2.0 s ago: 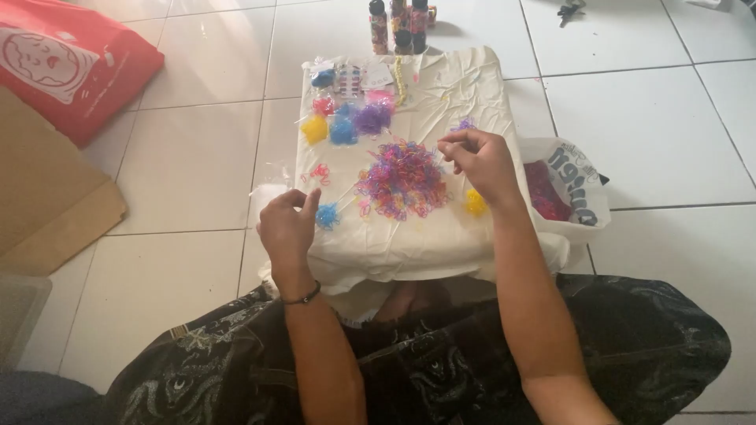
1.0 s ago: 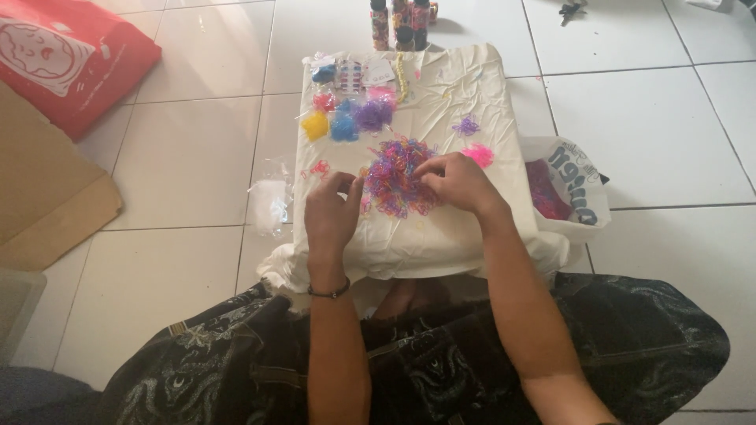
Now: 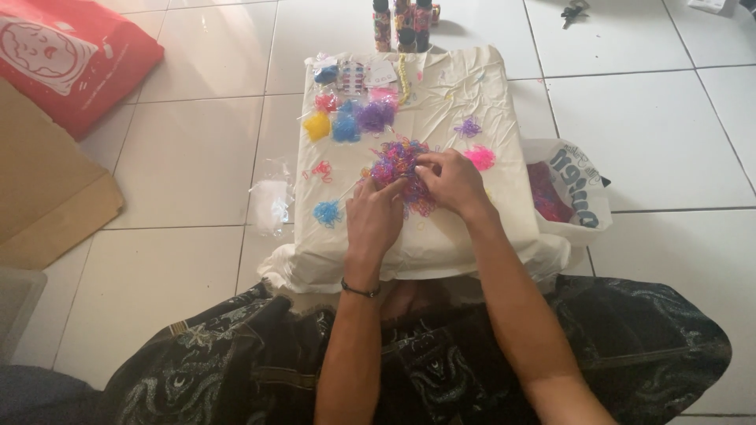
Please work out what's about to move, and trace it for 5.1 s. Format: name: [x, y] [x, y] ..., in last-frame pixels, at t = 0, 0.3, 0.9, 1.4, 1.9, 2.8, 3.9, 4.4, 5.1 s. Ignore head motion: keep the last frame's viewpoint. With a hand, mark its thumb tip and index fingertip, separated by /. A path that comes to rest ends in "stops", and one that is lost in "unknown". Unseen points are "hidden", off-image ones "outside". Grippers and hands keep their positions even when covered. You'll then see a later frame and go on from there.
left hand: [399, 196]/[407, 182] [396, 194]/[409, 184] [401, 185]/[402, 172] [404, 184]/[405, 172] [405, 189]/[397, 174] [397, 179]/[394, 171] [409, 178]/[402, 165] [399, 175]/[395, 169] [402, 176]/[400, 170]

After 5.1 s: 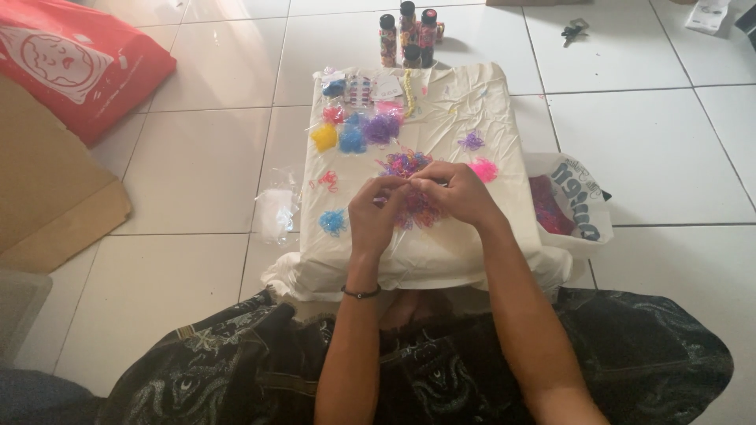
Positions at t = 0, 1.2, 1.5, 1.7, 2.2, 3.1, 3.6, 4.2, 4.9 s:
left hand: [407, 189]/[405, 183] [327, 214]/[322, 213] [319, 217]/[316, 217] [320, 217]/[316, 215] [368, 200]/[364, 196] [383, 211]/[380, 208] [398, 205]/[395, 198] [395, 195]/[390, 192] [382, 206]/[378, 199]
right hand: [418, 186]/[409, 180] [443, 189]/[417, 168] [443, 189]/[417, 169] [445, 187]/[420, 168] [432, 175]/[426, 168] [430, 180]/[429, 175] [399, 200]/[398, 190] [403, 192]/[399, 185] [412, 184]/[408, 181]

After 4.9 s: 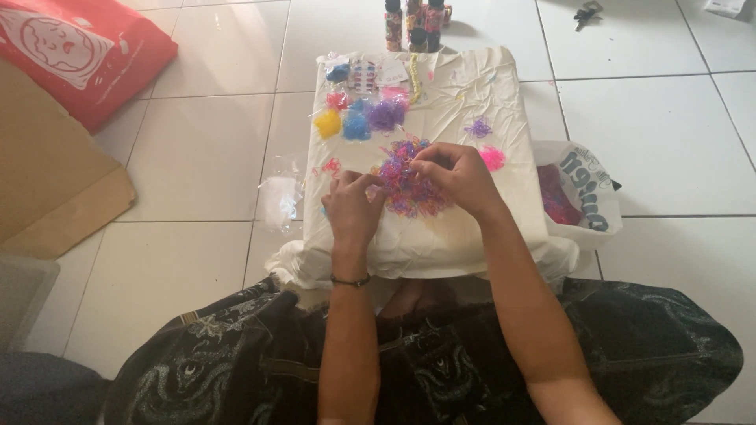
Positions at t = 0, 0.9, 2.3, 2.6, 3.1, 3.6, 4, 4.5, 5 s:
left hand: [387, 192]/[382, 186] [394, 177]/[389, 173] [390, 179]/[385, 178] [396, 187]/[393, 180] [402, 186]/[398, 173] [400, 180]/[398, 175] [408, 181]/[405, 175] [411, 179]/[409, 174] [418, 174]/[412, 166]
right hand: [418, 170]/[414, 167] [413, 178]/[409, 175] [422, 171]/[417, 169] [417, 176]/[415, 173] [408, 185]/[405, 176] [416, 183]/[412, 176] [416, 176]/[415, 170] [420, 174]/[414, 174] [422, 170]/[417, 173]

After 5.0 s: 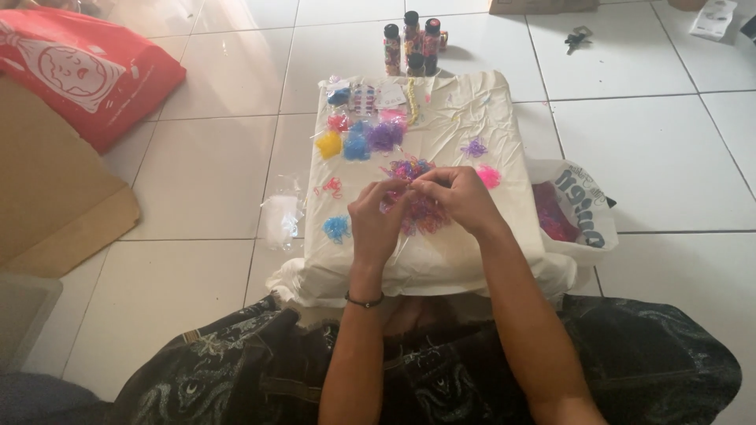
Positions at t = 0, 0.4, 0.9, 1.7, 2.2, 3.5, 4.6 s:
left hand: [414, 190]/[408, 182] [402, 191]/[406, 185] [319, 232]/[321, 225] [380, 202]/[379, 190] [396, 198]/[382, 169] [394, 189]/[389, 174] [419, 198]/[414, 188]
right hand: [418, 186]/[413, 189] [416, 185]/[407, 189] [429, 177]/[419, 172] [449, 185]/[447, 174] [453, 192]/[451, 182] [461, 178]/[461, 179] [432, 188]/[429, 188]

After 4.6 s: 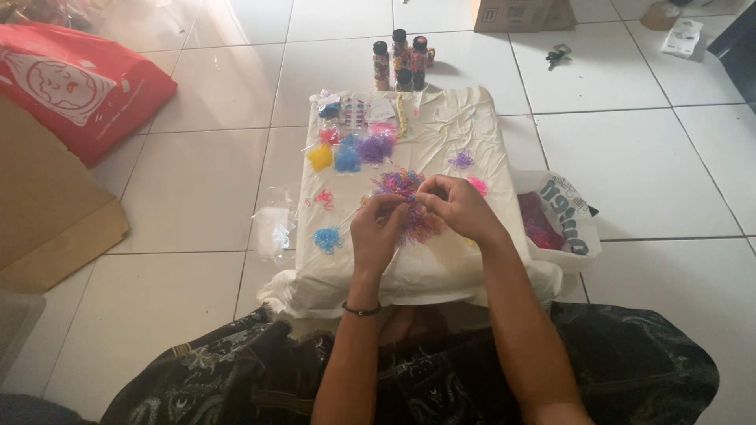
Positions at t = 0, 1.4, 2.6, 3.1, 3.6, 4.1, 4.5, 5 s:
left hand: [407, 209]/[402, 200] [398, 201]/[395, 197] [324, 218]/[322, 218] [318, 223]/[317, 221] [345, 206]/[344, 203] [410, 221]/[407, 214] [414, 221]/[413, 212] [395, 212]/[393, 196]
right hand: [420, 200]/[417, 200] [402, 196]/[400, 192] [408, 206]/[396, 177] [407, 206]/[397, 182] [427, 194]/[421, 180] [429, 224]/[421, 218] [445, 216]/[437, 207] [447, 210]/[442, 201]

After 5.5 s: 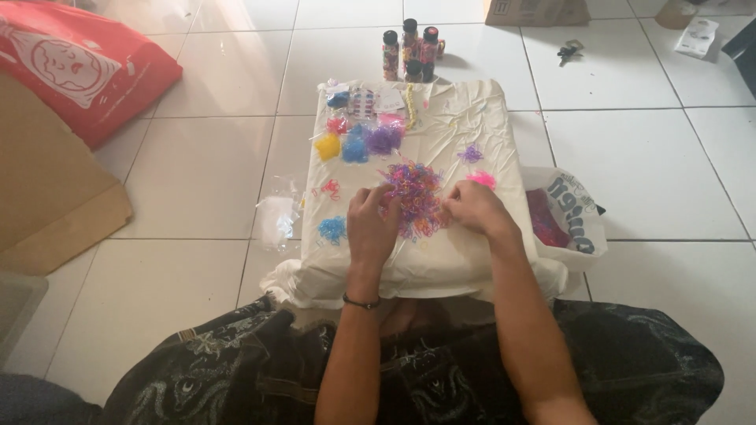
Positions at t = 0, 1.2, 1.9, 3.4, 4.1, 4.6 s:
left hand: [397, 200]/[395, 188] [415, 197]/[417, 189] [402, 201]/[403, 201] [418, 227]/[407, 185] [412, 225]/[411, 209] [388, 196]/[389, 190]
right hand: [448, 207]/[449, 208] [449, 198]/[446, 198] [416, 210]/[416, 200] [411, 206]/[403, 169] [434, 196]/[425, 190] [427, 180]/[426, 160]

